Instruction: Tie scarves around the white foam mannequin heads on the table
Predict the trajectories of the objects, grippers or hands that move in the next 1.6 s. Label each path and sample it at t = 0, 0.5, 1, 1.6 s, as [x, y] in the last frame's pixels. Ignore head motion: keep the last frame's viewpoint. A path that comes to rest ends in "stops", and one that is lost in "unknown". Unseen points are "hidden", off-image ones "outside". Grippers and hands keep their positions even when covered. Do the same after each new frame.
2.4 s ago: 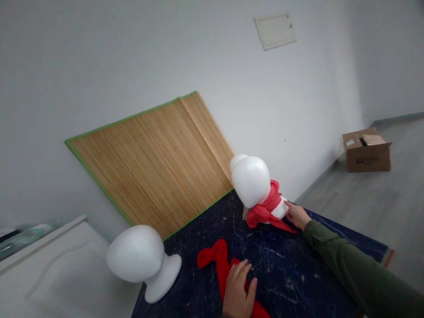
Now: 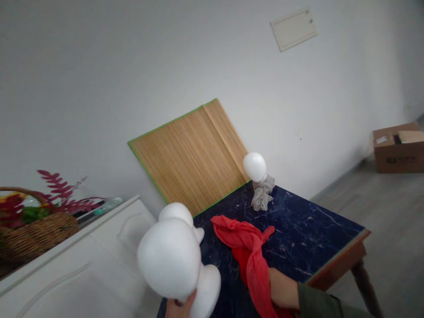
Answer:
large white foam mannequin head: [174, 262] [170, 256] [166, 248] [166, 248]

